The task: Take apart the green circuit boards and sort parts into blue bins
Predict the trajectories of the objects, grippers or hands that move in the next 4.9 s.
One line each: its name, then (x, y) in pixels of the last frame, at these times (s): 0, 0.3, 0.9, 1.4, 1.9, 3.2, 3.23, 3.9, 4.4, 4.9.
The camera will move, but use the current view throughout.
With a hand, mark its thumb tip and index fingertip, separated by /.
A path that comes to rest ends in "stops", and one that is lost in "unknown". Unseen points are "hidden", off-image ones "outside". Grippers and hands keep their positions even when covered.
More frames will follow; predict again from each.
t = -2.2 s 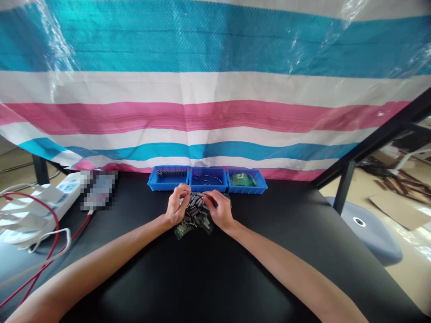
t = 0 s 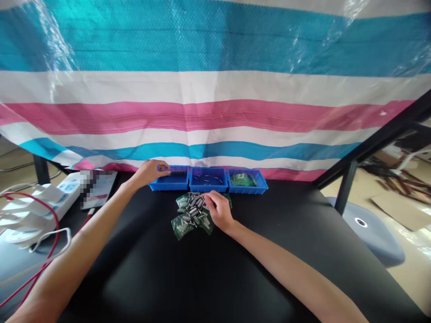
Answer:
small black capacitor: hidden hidden hidden hidden hidden hidden hidden (187, 194) (197, 193) (197, 196)
left hand: (171, 171)/(169, 170) (166, 173)/(165, 172) (164, 174)/(162, 172) (190, 194)/(189, 192) (192, 207)/(192, 207) (181, 207)/(181, 210) (181, 206)/(182, 210) (187, 196)/(186, 198) (199, 193)/(199, 193) (199, 196)/(199, 196)

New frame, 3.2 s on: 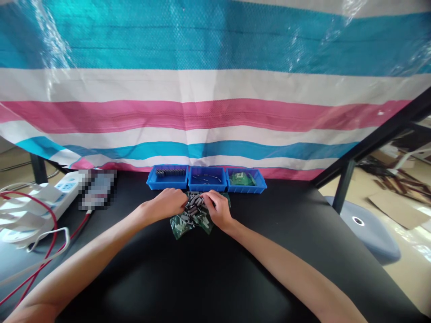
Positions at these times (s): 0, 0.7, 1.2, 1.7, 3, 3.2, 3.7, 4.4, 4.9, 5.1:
small black capacitor: hidden (186, 193) (196, 192) stops
left hand: (180, 206)/(181, 210) (186, 195)/(185, 197) (198, 192)/(198, 193) (198, 195)/(198, 195) (194, 195)/(199, 192) (192, 193)/(198, 192) (194, 195)/(198, 188) (198, 196)/(197, 190) stops

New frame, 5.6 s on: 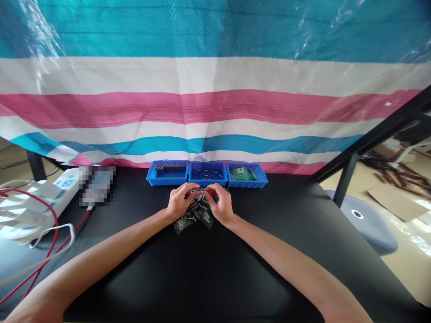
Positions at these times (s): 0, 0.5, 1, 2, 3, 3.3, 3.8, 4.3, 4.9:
left hand: (199, 193)/(199, 187) (197, 189)/(197, 188) (197, 191)/(201, 187) (197, 191)/(202, 181) (193, 190)/(194, 190) (193, 190)/(193, 188) (190, 190)/(193, 185) (194, 192)/(193, 185) (194, 191)/(195, 187)

